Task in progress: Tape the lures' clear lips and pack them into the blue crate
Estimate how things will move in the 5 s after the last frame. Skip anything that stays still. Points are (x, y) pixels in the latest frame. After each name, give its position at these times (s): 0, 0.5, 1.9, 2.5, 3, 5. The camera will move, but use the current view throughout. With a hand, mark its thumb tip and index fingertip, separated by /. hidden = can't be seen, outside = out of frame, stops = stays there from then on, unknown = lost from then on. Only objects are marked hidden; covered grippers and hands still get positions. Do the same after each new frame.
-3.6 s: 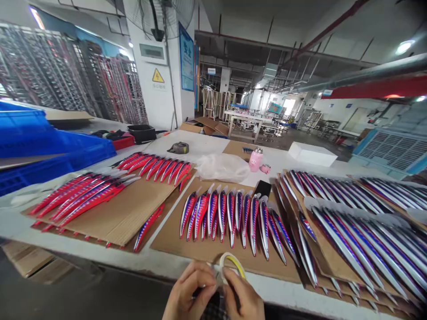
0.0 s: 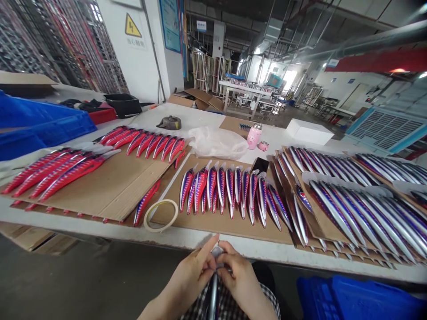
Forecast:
red and purple fishing lure: (213, 293) (212, 294) (213, 296) (212, 295) (213, 296) (274, 218)
left hand: (203, 270)/(218, 237) (202, 274)/(216, 243) (208, 269)/(209, 280) (205, 263)/(213, 261) (211, 267)/(213, 275) unknown
right hand: (223, 269)/(212, 267) (221, 273)/(215, 271) (224, 271)/(215, 277) (222, 271)/(215, 275) (225, 272)/(216, 268) (271, 232)/(278, 213)

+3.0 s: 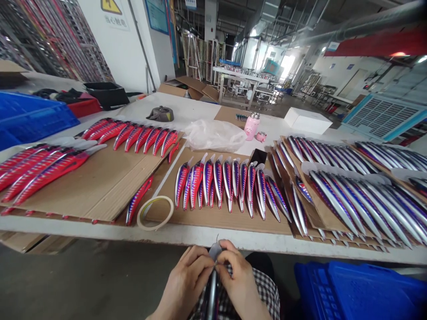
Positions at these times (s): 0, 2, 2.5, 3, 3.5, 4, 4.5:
roll of masking tape: (155, 212) (155, 212) (155, 212) (157, 223) (196, 248) (218, 252) (231, 251)
red and purple fishing lure: (213, 290) (273, 210) (270, 190) stops
right hand: (224, 266)/(215, 263) (271, 225)/(278, 205) (235, 194)/(232, 183) (157, 240)/(157, 245) (189, 277)/(183, 258) (214, 282)/(203, 257) (226, 255)/(218, 259)

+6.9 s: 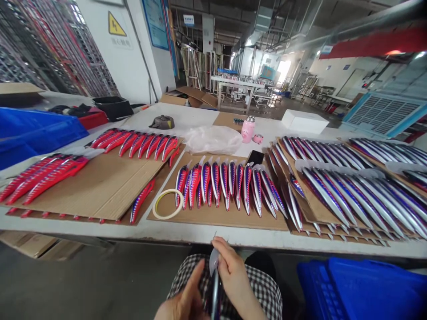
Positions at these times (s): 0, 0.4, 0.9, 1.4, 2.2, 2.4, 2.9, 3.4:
left hand: (202, 302)/(202, 262) (206, 263)/(224, 237) (208, 263)/(213, 259) (208, 267)/(215, 256) (208, 262)/(210, 270) stops
right hand: (223, 257)/(211, 244) (223, 271)/(214, 238) (224, 264)/(215, 266) (223, 264)/(215, 269) (225, 268)/(214, 268) (224, 266)/(215, 267) (224, 265)/(216, 272) (225, 269)/(218, 271)

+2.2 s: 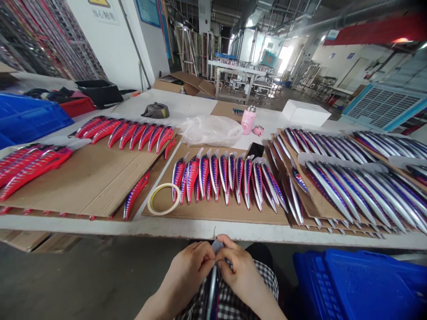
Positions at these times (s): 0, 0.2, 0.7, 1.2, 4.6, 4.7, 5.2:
roll of masking tape: (163, 199) (163, 199) (163, 199) (163, 199) (166, 206) (169, 229) (213, 229)
red and purple fishing lure: (212, 286) (212, 286) (214, 287) (213, 288) (257, 174) stops
left hand: (207, 258)/(209, 266) (206, 259)/(210, 266) (209, 260)/(214, 264) (209, 260)/(212, 265) (131, 259)/(131, 240) (150, 249)/(146, 230) (173, 254)/(177, 247)
right hand: (224, 264)/(213, 264) (223, 262)/(214, 264) (223, 261)/(215, 268) (224, 264)/(218, 267) (166, 223)/(164, 229) (169, 244)/(168, 251) (205, 241)/(195, 247)

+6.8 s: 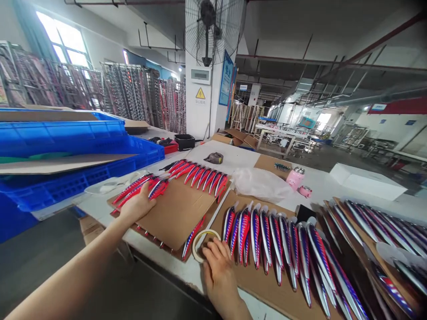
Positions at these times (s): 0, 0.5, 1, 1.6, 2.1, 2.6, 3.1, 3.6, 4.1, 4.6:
red and purple fishing lure: (157, 188) outside outside outside outside outside outside outside outside outside
right hand: (207, 262)/(198, 252) outside/(263, 304) outside outside outside outside outside outside outside outside

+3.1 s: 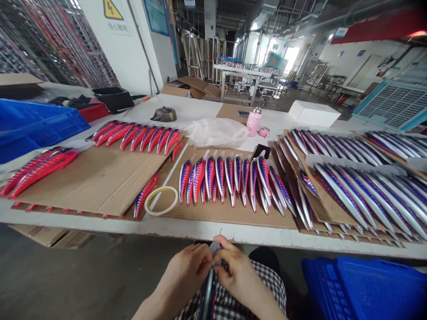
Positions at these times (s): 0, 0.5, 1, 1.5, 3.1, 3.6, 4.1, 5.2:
roll of masking tape: (161, 201) (161, 201) (161, 201) (161, 201) (161, 201) (161, 201) (159, 207) (215, 238)
red and purple fishing lure: (209, 289) (210, 288) (212, 289) (210, 288) (181, 174) (182, 168) stops
left hand: (202, 263)/(205, 269) (204, 258)/(209, 258) (207, 263)/(211, 269) (207, 263)/(209, 269) (180, 171)/(176, 159) (165, 177)/(167, 167) unknown
right hand: (223, 267)/(211, 266) (222, 265)/(214, 271) (223, 263)/(214, 244) (218, 269)/(212, 267) unknown

